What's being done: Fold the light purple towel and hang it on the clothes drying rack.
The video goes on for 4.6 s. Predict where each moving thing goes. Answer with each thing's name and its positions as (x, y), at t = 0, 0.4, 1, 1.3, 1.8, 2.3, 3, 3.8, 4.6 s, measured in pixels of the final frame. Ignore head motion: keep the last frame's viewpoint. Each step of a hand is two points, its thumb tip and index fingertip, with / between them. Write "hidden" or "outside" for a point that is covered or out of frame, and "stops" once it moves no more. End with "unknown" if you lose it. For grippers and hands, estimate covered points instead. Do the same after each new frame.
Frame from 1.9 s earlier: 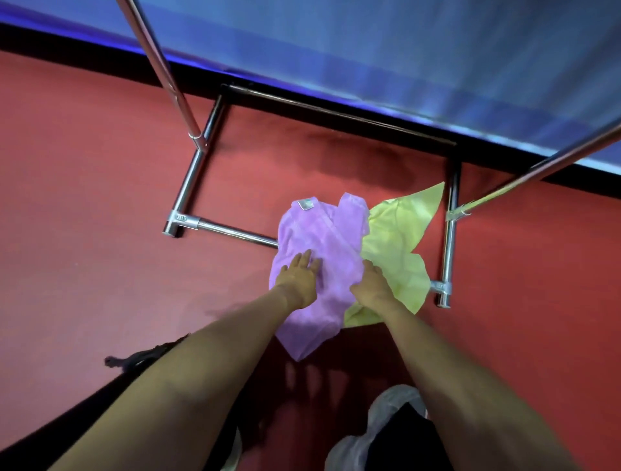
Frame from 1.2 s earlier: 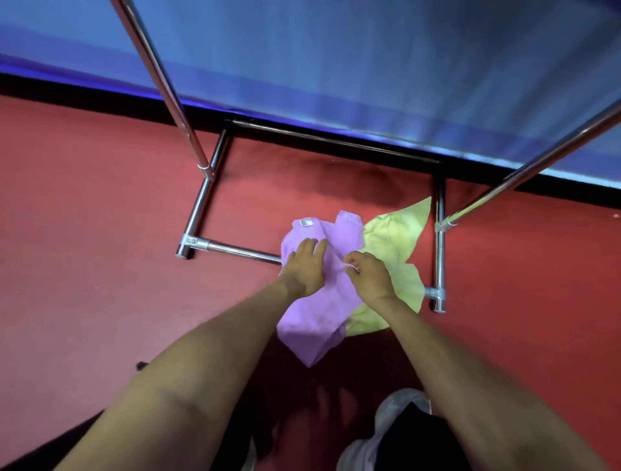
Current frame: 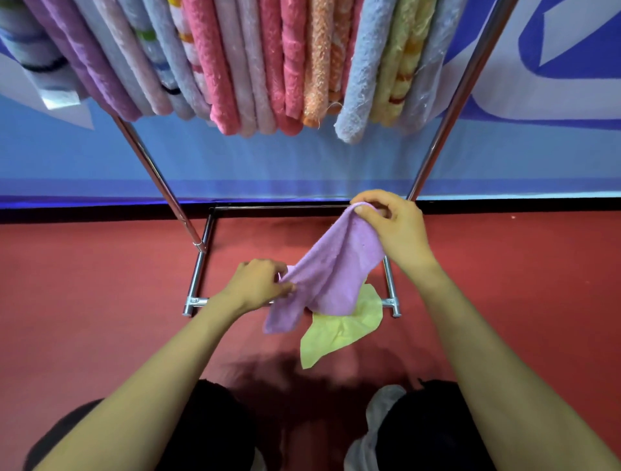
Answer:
light purple towel: (332, 270) (322, 261) (317, 270) (309, 258) (305, 263) (309, 270) (310, 268) (300, 255) (311, 264)
left hand: (296, 283)/(274, 284) (260, 243)/(253, 252) (277, 250)/(268, 233) (290, 245)/(274, 232) (294, 234)/(293, 231) (307, 243)/(306, 235) (304, 240)/(302, 227) (281, 220)/(282, 208) (264, 233)/(265, 226)
right hand: (359, 208)/(352, 206) (368, 221)/(359, 219) (360, 240)/(341, 240) (342, 238)/(333, 225) (326, 231)/(321, 224) (320, 241)/(317, 237) (314, 230)/(320, 233) (336, 261)/(332, 244) (365, 233)/(357, 221)

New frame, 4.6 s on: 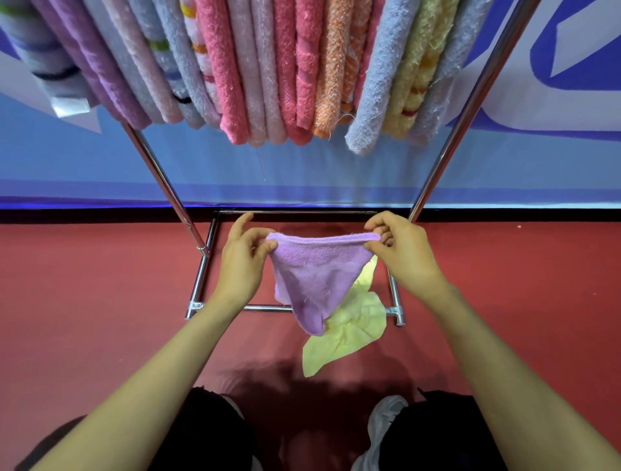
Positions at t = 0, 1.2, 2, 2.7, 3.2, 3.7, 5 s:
light purple towel: (318, 275) (405, 309) (308, 295) (299, 284) (309, 279) (313, 278) (303, 266)

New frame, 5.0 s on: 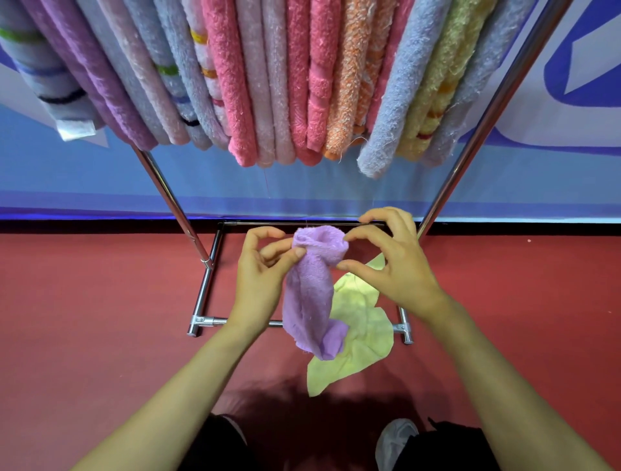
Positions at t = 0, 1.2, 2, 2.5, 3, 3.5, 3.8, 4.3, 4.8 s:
light purple towel: (312, 293) (355, 340) hidden hidden hidden (468, 436) (480, 415) (455, 374) (459, 430)
left hand: (302, 251)/(284, 236) (328, 232)/(324, 199) unknown
right hand: (338, 258)/(346, 238) (403, 206)/(388, 187) unknown

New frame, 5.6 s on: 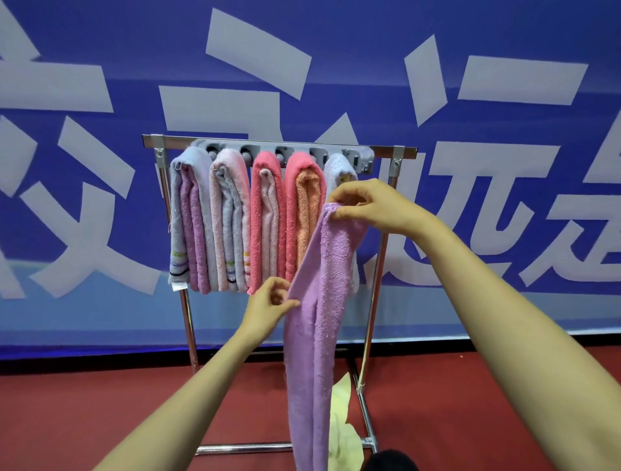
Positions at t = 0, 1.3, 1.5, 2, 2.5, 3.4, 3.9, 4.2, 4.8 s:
light purple towel: (315, 332) (315, 326) (325, 326) (315, 327) (326, 329) (321, 325) (293, 355) (302, 343) (308, 352)
left hand: (300, 304)/(292, 292) (296, 313)/(287, 309) (311, 322)/(304, 317) (291, 319)/(284, 314) (318, 329)/(299, 317) (302, 327)/(293, 316) (308, 266)/(311, 265) (298, 278)/(304, 268) (293, 270)/(286, 261)
right hand: (329, 213)/(324, 207) (319, 196)/(320, 192) (322, 191)/(324, 188) (324, 192)/(325, 188) (317, 192)/(319, 188) (350, 183)/(355, 184) (344, 289)/(346, 297) (327, 280)/(318, 293) (326, 265)/(340, 263)

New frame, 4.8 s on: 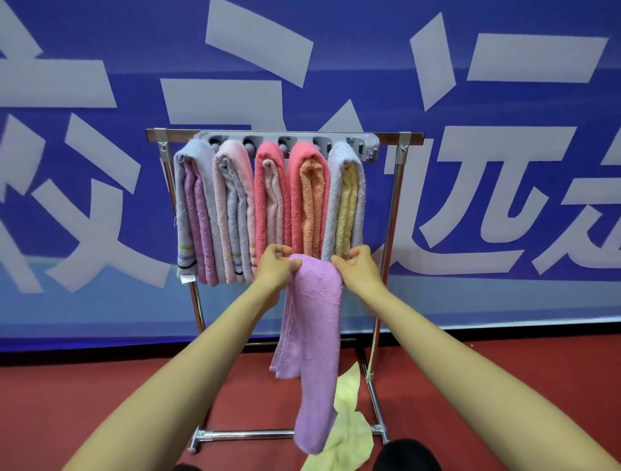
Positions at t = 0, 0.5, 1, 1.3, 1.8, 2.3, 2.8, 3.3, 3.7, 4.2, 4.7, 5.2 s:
light purple towel: (314, 342) (314, 331) (315, 338) (307, 345) (312, 336) (309, 345) (311, 337) (314, 333) (305, 335) (334, 322) (319, 325) (310, 323)
left hand: (298, 260)/(291, 252) (297, 274)/(291, 257) (301, 274)/(298, 253) (296, 273)/(293, 255) (302, 276)/(292, 260) (312, 272)/(294, 258) (303, 274)/(291, 257) (304, 265)/(288, 251) (298, 263)/(288, 254) (309, 267)/(289, 236) (311, 260)/(298, 249) (290, 257)/(297, 246)
right hand: (332, 255)/(345, 253) (319, 269)/(331, 259) (328, 265)/(338, 249) (307, 272)/(321, 269) (317, 275)/(321, 279) (311, 277)/(318, 277) (315, 270)/(313, 276) (330, 274)/(326, 260) (332, 265)/(335, 258) (336, 241)/(342, 238) (339, 251)/(344, 238) (316, 270)/(323, 254)

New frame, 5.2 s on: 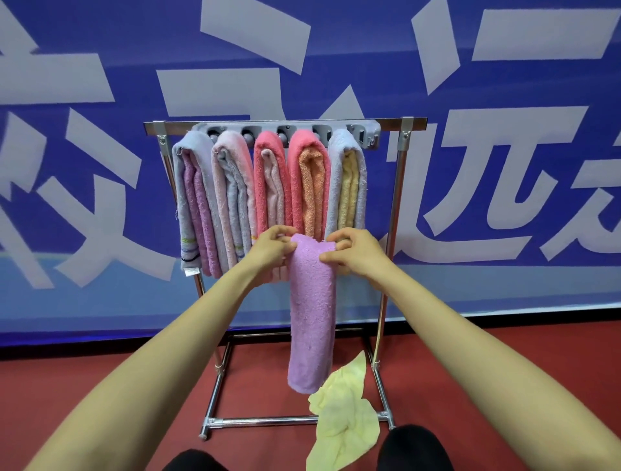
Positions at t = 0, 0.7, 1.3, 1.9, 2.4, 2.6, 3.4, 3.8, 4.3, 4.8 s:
light purple towel: (312, 313) (303, 308) (307, 320) (327, 297) (405, 264) (419, 224) (378, 205) (376, 209) (381, 208) (378, 204)
left hand: (291, 248)/(298, 236) (292, 249)/(293, 227) (298, 251)/(310, 232) (334, 231)/(337, 217) (395, 181)/(400, 168) (404, 153)/(411, 139) (357, 133)/(364, 120) (363, 135)/(363, 122) (372, 128)/(377, 117) (369, 224)/(368, 214)
right hand: (317, 259)/(324, 243) (320, 256)/(323, 254) (298, 260)/(312, 262) (349, 224)/(343, 222) (411, 174)/(406, 165) (420, 145)/(415, 134) (376, 134)/(381, 126) (377, 136)/(381, 134) (401, 151)/(400, 147) (376, 208)/(384, 204)

